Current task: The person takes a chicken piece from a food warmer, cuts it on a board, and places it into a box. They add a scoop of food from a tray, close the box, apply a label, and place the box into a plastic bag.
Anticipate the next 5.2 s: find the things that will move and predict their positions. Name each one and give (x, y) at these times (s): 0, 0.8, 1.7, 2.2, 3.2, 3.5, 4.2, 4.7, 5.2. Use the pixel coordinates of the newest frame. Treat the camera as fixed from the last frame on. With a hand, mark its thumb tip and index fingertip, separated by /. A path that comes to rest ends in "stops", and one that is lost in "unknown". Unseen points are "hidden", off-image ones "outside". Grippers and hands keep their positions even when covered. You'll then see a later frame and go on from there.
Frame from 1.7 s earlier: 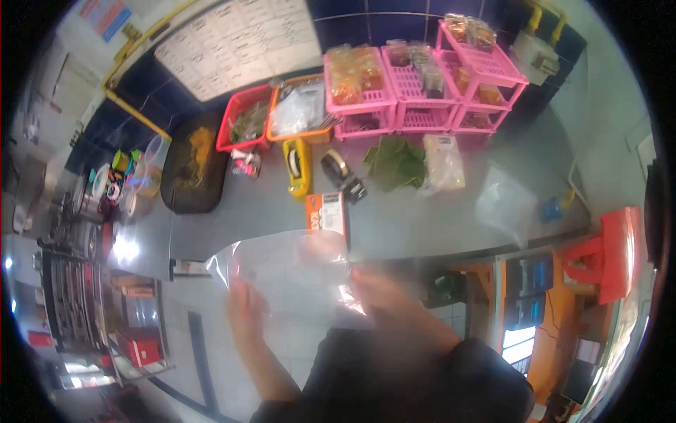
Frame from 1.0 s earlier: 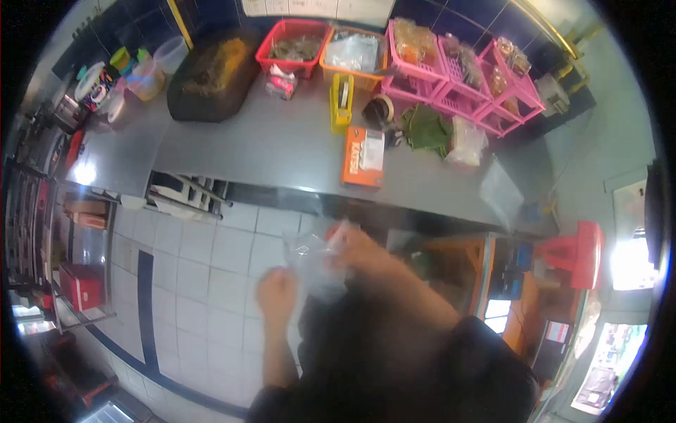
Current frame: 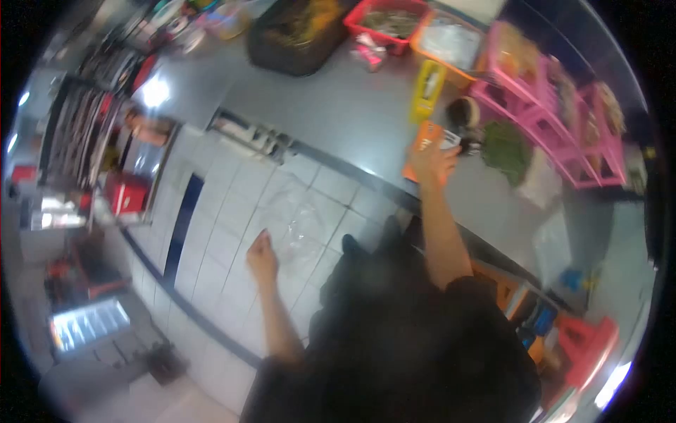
clear plastic bag: (293, 220) (325, 199) (449, 182) (438, 147) (398, 117) (398, 117) (398, 117) (405, 126) (435, 149)
orange KATSU food box: (431, 152) (363, 198) (436, 180) (436, 161) (405, 147) (405, 147) (405, 147) (405, 147) (416, 153)
small translucent plastic packet: hidden hidden hidden hidden hidden (446, 28) (442, 2) outside hidden
left hand: (264, 232)/(263, 230) (356, 264)/(356, 243) (424, 137)/(426, 137) (403, 119)/(409, 108) (330, 73)/(371, 74) (312, 53)/(328, 58) (412, 6)/outside (378, 7)/(376, 1) (446, 179)/(450, 173)
right hand: (414, 144)/(447, 127) (369, 173)/(364, 176) (441, 202)/(444, 186) (462, 91)/(463, 87) (421, 26)/(426, 36) (431, 29)/(447, 36) (465, 24)/(460, 23) (448, 157)/(469, 157) (465, 158)/(474, 143)

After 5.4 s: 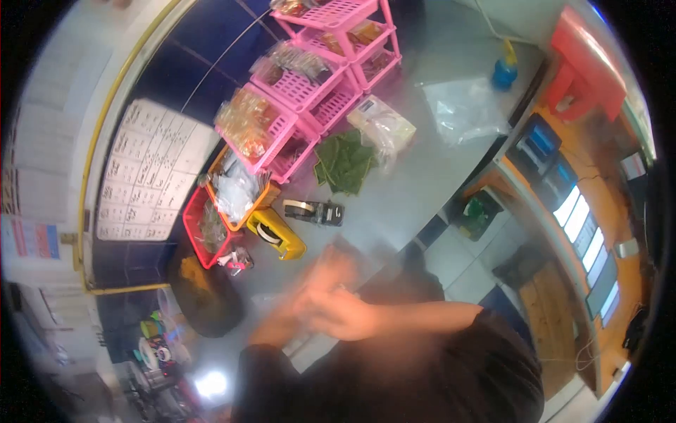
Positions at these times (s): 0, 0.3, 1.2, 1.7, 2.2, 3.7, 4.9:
clear plastic bag: (330, 275) (324, 279) (279, 302) (292, 296) (306, 272) (343, 271) (326, 286)
orange KATSU food box: (332, 271) (325, 275) (300, 291) (314, 283) (320, 278) (345, 265) (333, 269)
left hand: (349, 258)/(346, 248) (351, 254)/(346, 244) (265, 341)/(265, 329) (292, 292)/(267, 278) (297, 266)/(299, 266) (221, 259)/(219, 258) (314, 289)/(313, 281)
right hand: (311, 318)/(297, 304) (328, 303)/(311, 284) (280, 300)/(268, 252) (260, 334)/(239, 313) (313, 287)/(302, 259) (348, 260)/(355, 257) (341, 292)/(332, 278)

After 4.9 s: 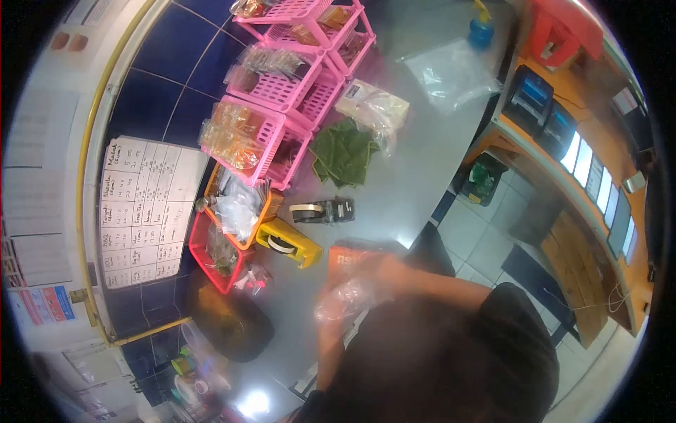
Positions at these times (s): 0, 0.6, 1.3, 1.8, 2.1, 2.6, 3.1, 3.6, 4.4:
clear plastic bag: (354, 283) (346, 265) (353, 260) (352, 258) (345, 264) (342, 280) (433, 209) (332, 219) hidden
orange KATSU food box: (356, 264) (343, 266) (345, 273) (343, 272) (348, 267) (350, 269) (435, 227) (326, 219) hidden
left hand: (343, 290)/(340, 282) (353, 289)/(360, 285) (353, 281)/(354, 277) (352, 280)/(349, 278) (353, 285)/(348, 281) (350, 282)/(338, 271) (386, 223)/(383, 218) (381, 306)/(381, 305) outside
right hand: (370, 286)/(358, 275) (359, 278)/(353, 266) (350, 269)/(351, 255) (350, 266)/(348, 255) (359, 274)/(355, 261) (362, 286)/(340, 282) (430, 208)/(416, 201) (492, 277)/(412, 221) (410, 362)/(409, 354)

